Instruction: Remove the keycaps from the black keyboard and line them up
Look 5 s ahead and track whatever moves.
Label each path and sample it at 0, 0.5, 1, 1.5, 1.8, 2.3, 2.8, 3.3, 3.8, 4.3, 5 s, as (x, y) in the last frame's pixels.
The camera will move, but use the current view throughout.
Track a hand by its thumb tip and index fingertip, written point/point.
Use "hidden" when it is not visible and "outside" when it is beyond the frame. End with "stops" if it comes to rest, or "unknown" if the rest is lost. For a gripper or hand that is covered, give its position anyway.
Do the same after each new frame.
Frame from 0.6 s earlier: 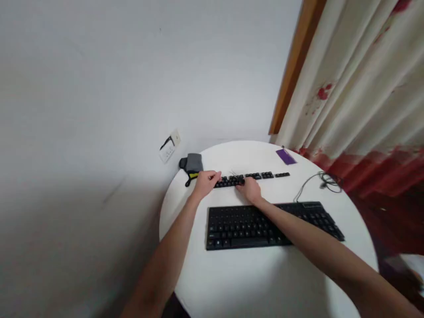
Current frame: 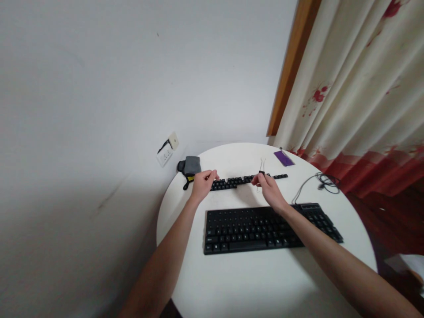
wire keycap puller: (262, 173) (263, 205) (259, 206) (269, 193) (269, 193) (271, 192) (272, 193) (272, 203) (267, 207) (246, 186) (243, 183)
black keycap: hidden hidden hidden (256, 204) (255, 201) (258, 203) (254, 196) (254, 198) (252, 206) (242, 189) (239, 185)
left hand: (216, 171)/(218, 179) (246, 215)/(248, 209) (246, 217)/(247, 209) (256, 212)/(256, 203) (256, 204)/(257, 200) (259, 206)/(262, 204) (254, 199)/(255, 196) (255, 203)/(253, 197) (256, 213)/(253, 206) (211, 168)/(216, 176) (213, 169)/(218, 177)
right hand: (259, 174)/(252, 182) (258, 209)/(262, 220) (254, 210)/(257, 218) (264, 193)/(260, 201) (264, 194)/(260, 200) (267, 191)/(263, 200) (268, 194)/(262, 190) (259, 203)/(256, 199) (255, 211)/(255, 209) (244, 192)/(246, 193) (241, 188)/(243, 190)

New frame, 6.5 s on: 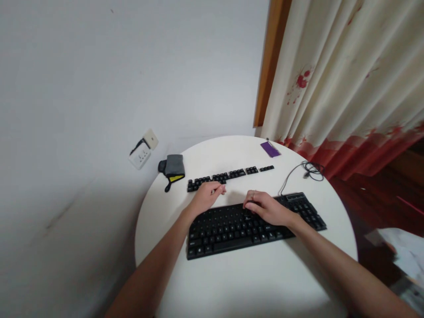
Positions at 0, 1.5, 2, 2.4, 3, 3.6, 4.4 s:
wire keycap puller: (251, 200) (254, 192) (254, 191) (255, 192) (250, 199) (244, 182) (235, 178)
black keycap: hidden (241, 205) (243, 206) (241, 201) (240, 199) (237, 187) (230, 182)
left hand: (224, 186)/(226, 194) (242, 208)/(244, 203) (243, 209)/(247, 208) (244, 206)/(245, 201) (242, 204)/(240, 198) (207, 172)/(213, 180) (201, 170)/(207, 179)
right hand: (246, 204)/(245, 211) (248, 192)/(243, 201) (248, 192)/(247, 204) (251, 193)/(243, 195) (244, 202)/(241, 200) (240, 189)/(239, 187) (232, 184)/(233, 184)

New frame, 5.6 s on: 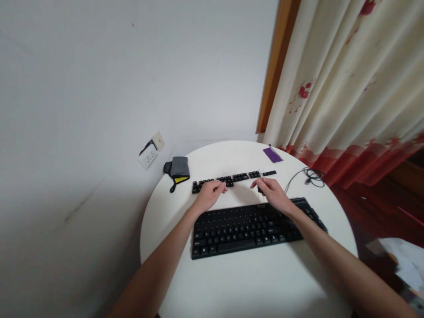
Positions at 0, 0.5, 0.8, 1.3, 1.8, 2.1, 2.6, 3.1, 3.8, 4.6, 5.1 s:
wire keycap puller: (260, 188) (260, 202) (256, 204) (259, 196) (261, 196) (260, 195) (259, 196) (260, 197) (258, 201) (245, 181) (240, 179)
black keycap: hidden hidden hidden (256, 214) (245, 205) (245, 203) (248, 207) (245, 200) (246, 199) (240, 186) (235, 183)
left hand: (226, 184)/(227, 193) (237, 196)/(237, 204) (240, 199)/(237, 208) (242, 202)/(241, 208) (247, 208)/(248, 204) (247, 206)/(248, 204) (247, 210)/(253, 208) (247, 204)/(246, 198) (242, 199)/(242, 193) (214, 175)/(219, 176) (212, 174)/(218, 176)
right hand: (256, 180)/(251, 188) (254, 208)/(254, 214) (251, 209)/(252, 216) (251, 196)/(250, 208) (253, 194)/(248, 202) (251, 194)/(246, 202) (250, 196)/(249, 206) (254, 196)/(246, 198) (249, 201)/(247, 199) (244, 189)/(245, 189) (239, 186)/(239, 187)

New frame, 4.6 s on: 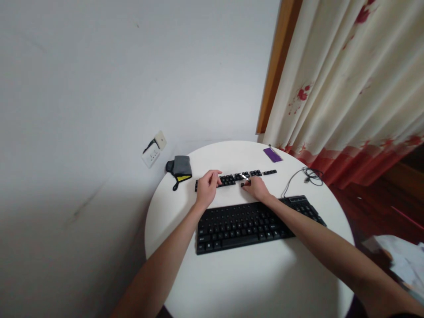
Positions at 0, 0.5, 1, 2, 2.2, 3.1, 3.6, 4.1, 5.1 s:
wire keycap puller: (246, 179) (241, 178) (241, 179) (266, 198) (267, 203) (263, 193) (261, 191) stops
black keycap: hidden hidden hidden hidden hidden (262, 209) (249, 202) stops
left hand: (217, 173)/(222, 174) (216, 172)/(221, 174) (216, 172)/(221, 174) (225, 178)/(228, 181) (227, 180)/(230, 183) (246, 205)/(248, 205) (249, 205)/(249, 199) (248, 201)/(254, 198) (248, 203)/(253, 199)
right hand: (245, 188)/(246, 188) (241, 185)/(241, 186) (240, 184)/(241, 186) (263, 205)/(261, 209) (264, 212)/(265, 215) (258, 195)/(258, 205) (256, 192)/(249, 199) (257, 190)/(250, 200) (255, 190)/(253, 202)

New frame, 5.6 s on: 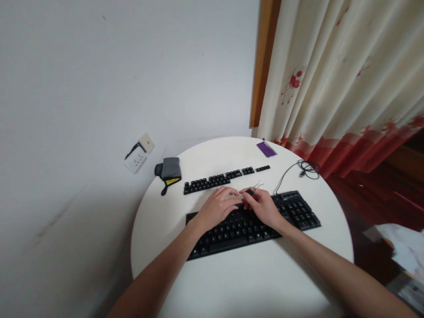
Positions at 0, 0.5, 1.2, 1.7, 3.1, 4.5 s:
wire keycap puller: (250, 192) (254, 193) (251, 198) (240, 179) (239, 176) (255, 199)
black keycap: (240, 205) (237, 200) (236, 198) (235, 185) (232, 181) (233, 180)
left hand: (237, 207)/(243, 204) (238, 203)/(238, 197) (233, 199)/(231, 196) (204, 176)/(210, 183) (201, 176)/(209, 183) (210, 180)/(216, 188)
right hand: (243, 194)/(240, 196) (250, 191)/(243, 196) (240, 201)/(238, 197) (238, 187)/(238, 185) (236, 181)/(237, 180) (254, 206)/(259, 212)

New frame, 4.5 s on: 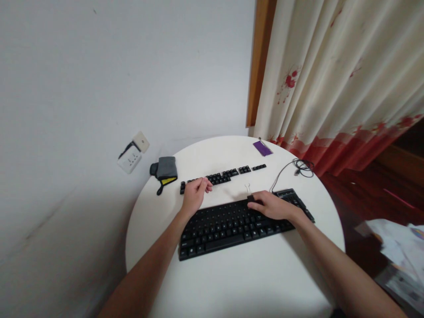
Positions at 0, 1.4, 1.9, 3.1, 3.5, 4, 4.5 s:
wire keycap puller: (250, 198) (257, 190) (248, 195) (248, 193) (247, 199) (250, 193) (241, 177)
black keycap: hidden (254, 208) (236, 204) (238, 206) (235, 202) (237, 195) (236, 182)
left hand: (206, 180)/(211, 187) (215, 184)/(218, 191) (235, 206)/(235, 203) (236, 209)/(240, 206) (235, 207)/(233, 201) (226, 196)/(227, 192) (210, 182)/(215, 187)
right hand: (249, 205)/(255, 210) (251, 193)/(253, 202) (241, 198)/(237, 204) (241, 194)/(239, 201) (240, 200)/(235, 202) (239, 196)/(239, 194) (238, 183)/(240, 184)

